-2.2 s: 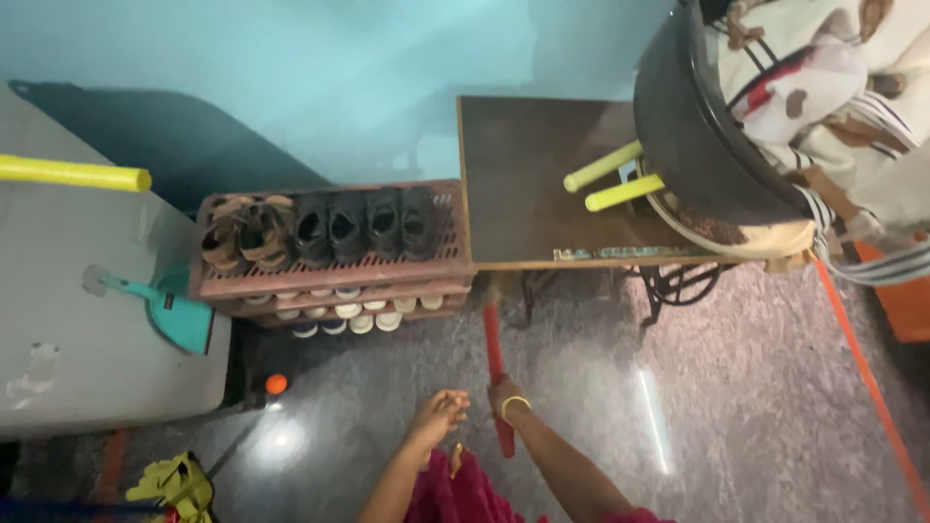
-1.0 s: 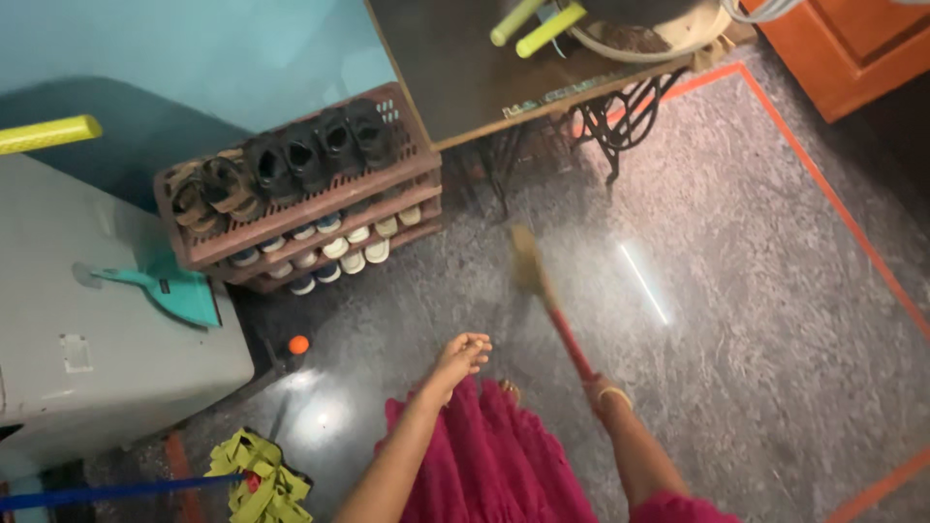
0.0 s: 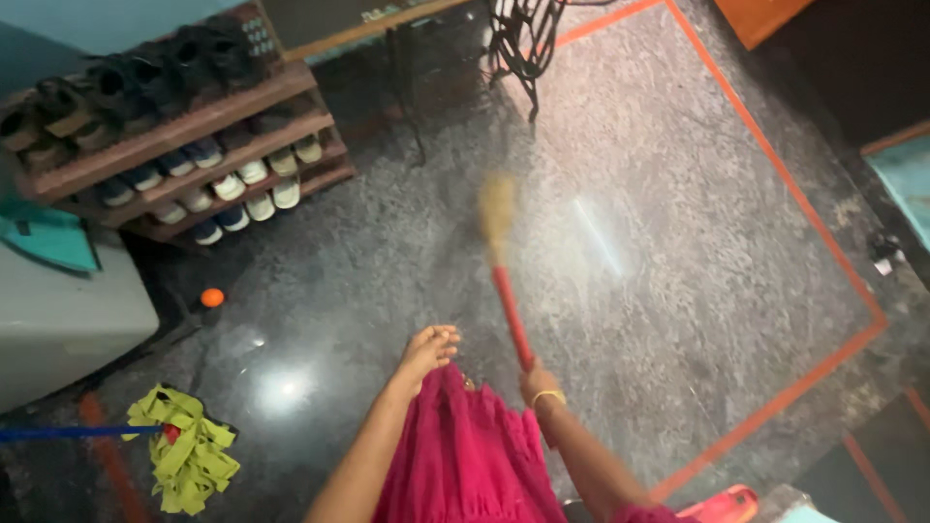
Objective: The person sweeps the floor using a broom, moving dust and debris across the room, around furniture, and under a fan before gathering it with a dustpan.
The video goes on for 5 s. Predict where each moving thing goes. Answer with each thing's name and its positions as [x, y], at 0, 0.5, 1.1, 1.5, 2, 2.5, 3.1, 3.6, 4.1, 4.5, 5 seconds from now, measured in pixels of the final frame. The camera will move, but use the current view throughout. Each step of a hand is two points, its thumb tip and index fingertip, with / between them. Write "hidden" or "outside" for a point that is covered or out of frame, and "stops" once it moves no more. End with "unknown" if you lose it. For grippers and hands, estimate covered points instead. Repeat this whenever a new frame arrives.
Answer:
grass broom with red handle: [501, 279] [556, 354] [568, 384] [628, 300] [574, 339] [524, 257] [600, 185] [584, 165] [527, 128] [533, 102] [606, 133]
left hand: [446, 333]/[453, 330] [468, 339]/[475, 336] [532, 340]/[537, 337] [575, 348]/[578, 345] [565, 328]/[570, 324] [540, 269]/[545, 269] [540, 220]/[545, 220] [563, 166]/[567, 167] [537, 154]/[540, 155] [526, 137]/[529, 138] [564, 140]/[568, 141]
right hand: [526, 359]/[533, 362] [597, 426]/[607, 421] [642, 453]/[652, 443] [642, 402]/[656, 398] [643, 394]/[648, 384] [582, 335]/[591, 325] [608, 260]/[623, 259] [639, 209]/[639, 204] [586, 154]/[587, 150] [536, 156]/[541, 160] [619, 184]/[620, 184]

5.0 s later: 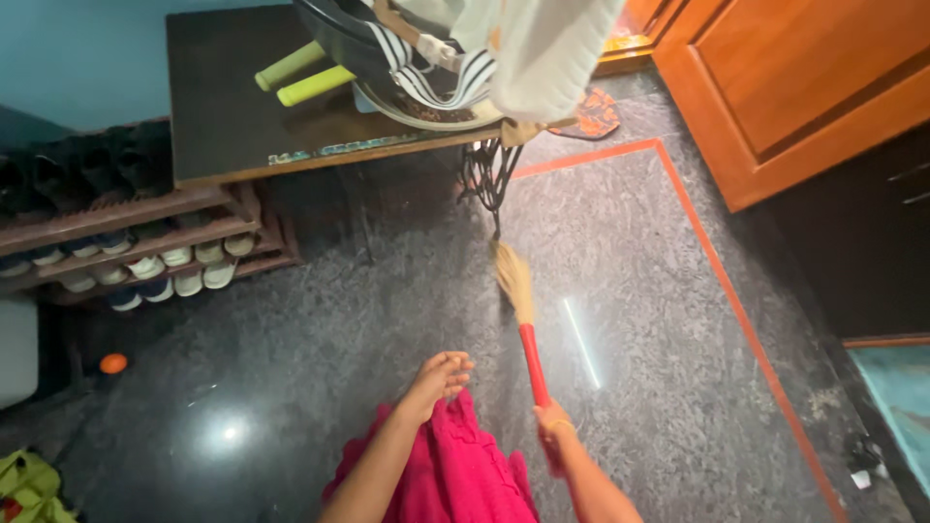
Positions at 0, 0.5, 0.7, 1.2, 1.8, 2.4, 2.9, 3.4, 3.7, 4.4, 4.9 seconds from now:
grass broom with red handle: [529, 338] [482, 422] [536, 414] [486, 468] outside outside outside outside outside [654, 421] [669, 423]
left hand: [456, 359]/[465, 357] [484, 401]/[492, 397] [480, 424]/[488, 419] outside/[520, 518] outside outside outside outside outside [652, 477]/[654, 471] [653, 420]/[655, 414]
right hand: [526, 404]/[533, 400] [522, 469]/[524, 449] [567, 492]/[577, 481] outside outside outside outside outside outside outside/[709, 522] [743, 492]/[744, 481]

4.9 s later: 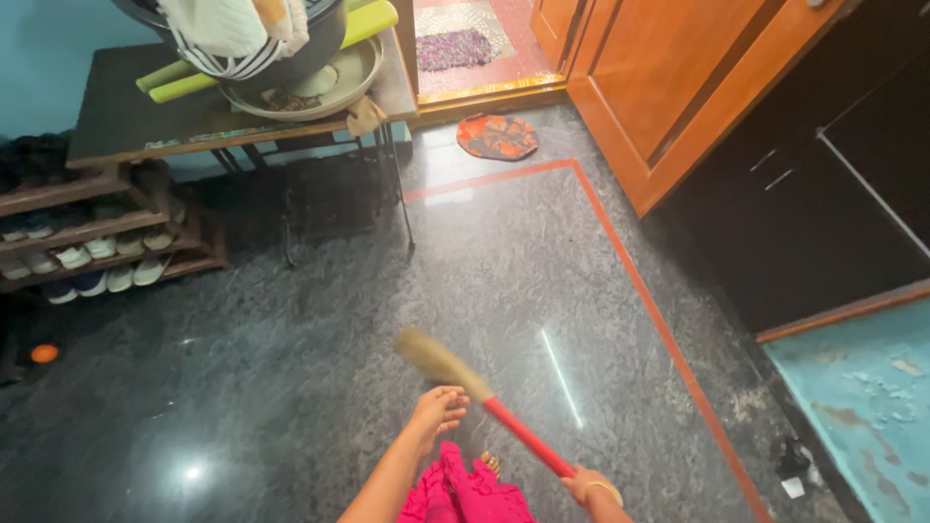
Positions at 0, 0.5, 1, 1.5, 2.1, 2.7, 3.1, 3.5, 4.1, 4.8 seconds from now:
grass broom with red handle: [496, 408] [469, 349] [531, 323] [405, 305] [494, 238] [532, 213] [454, 197] [513, 182] [473, 166] [476, 217]
left hand: [453, 394]/[461, 390] [487, 369]/[496, 369] [470, 334]/[479, 335] [453, 299]/[460, 300] [437, 273]/[444, 273] [460, 227]/[467, 229] [466, 213]/[473, 215] [449, 196]/[456, 199] [436, 166]/[443, 171] [495, 213]/[502, 217]
right hand: [554, 475]/[564, 468] [527, 431]/[540, 421] [564, 381]/[575, 380] [471, 351]/[483, 344] [487, 295]/[503, 300] [521, 252]/[527, 263] [496, 235]/[501, 231] [502, 217]/[512, 225] [481, 203]/[485, 206] [503, 269]/[514, 261]

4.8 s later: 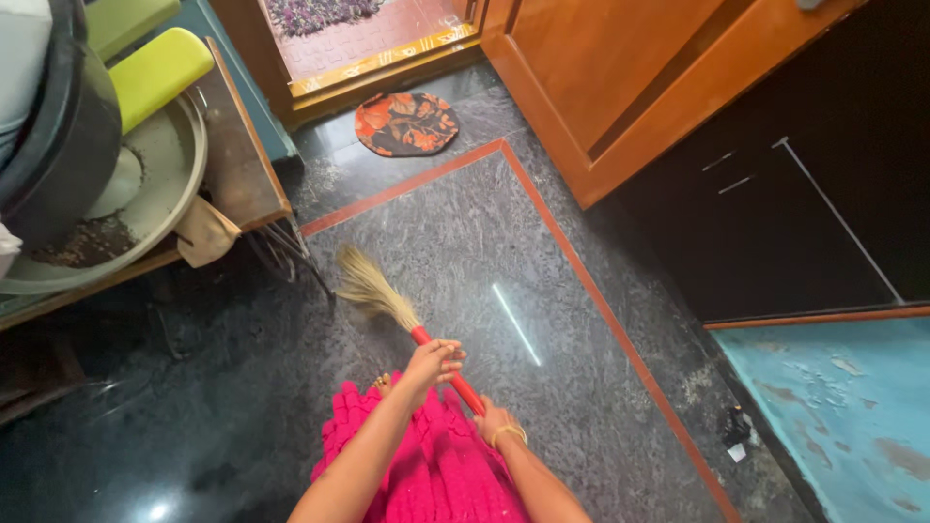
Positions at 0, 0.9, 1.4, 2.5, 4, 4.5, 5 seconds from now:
grass broom with red handle: [423, 338] [414, 309] [472, 216] [415, 180] [319, 16] [306, 15] [284, 11]
left hand: [448, 348]/[458, 345] [452, 318]/[461, 316] [408, 261]/[415, 260] [442, 189]/[449, 187] [340, 37]/[343, 36] outside [342, 20]/[342, 18]
right hand: [474, 414]/[484, 389] [475, 360]/[479, 340] [468, 283]/[483, 279] [487, 223]/[491, 208] outside outside outside

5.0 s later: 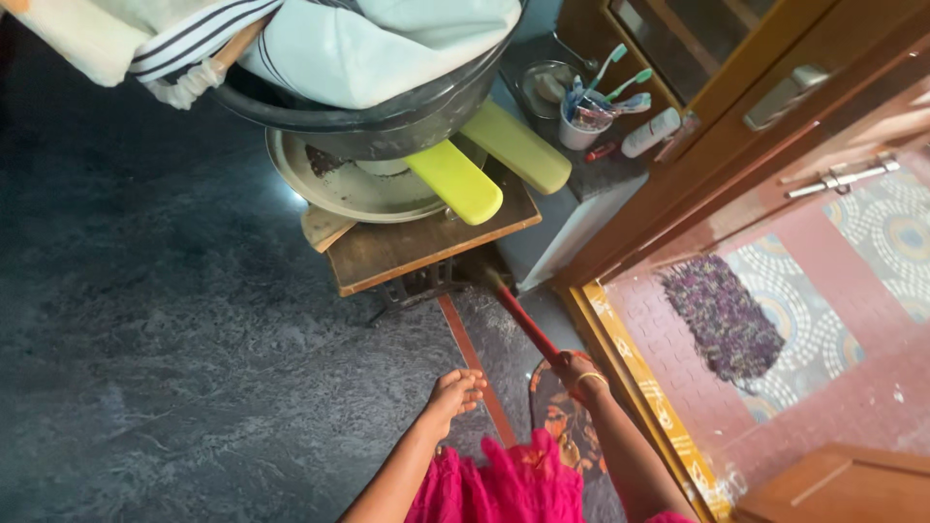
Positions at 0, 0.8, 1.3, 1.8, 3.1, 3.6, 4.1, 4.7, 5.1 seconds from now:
grass broom with red handle: [507, 298] [501, 279] [521, 260] [524, 358] outside [556, 493] outside outside outside
left hand: [472, 378]/[481, 375] [517, 352]/[523, 350] [497, 353]/[504, 350] [517, 388]/[525, 387] [555, 506]/[561, 503] [549, 519]/[555, 521] [477, 459]/[482, 465] [453, 477]/[457, 482] outside
right hand: [546, 368]/[547, 365] [549, 339]/[549, 330] [535, 293]/[536, 302] [536, 428]/[530, 440] outside outside outside outside outside

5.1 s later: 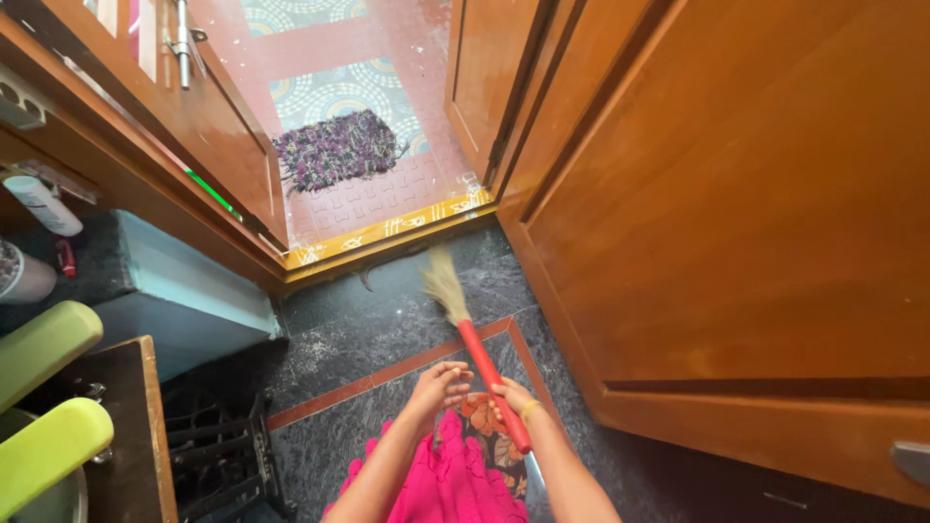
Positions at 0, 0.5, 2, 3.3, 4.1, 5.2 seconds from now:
grass broom with red handle: [469, 337] [491, 360] [492, 307] [428, 373] [541, 493] outside
left hand: [455, 372]/[463, 368] [474, 379]/[483, 374] [387, 354]/[397, 353] [434, 386]/[445, 385] [496, 493]/[508, 491] outside
right hand: [487, 381]/[484, 374] [479, 421]/[489, 408] [479, 347]/[483, 356] [440, 462]/[449, 448] outside outside

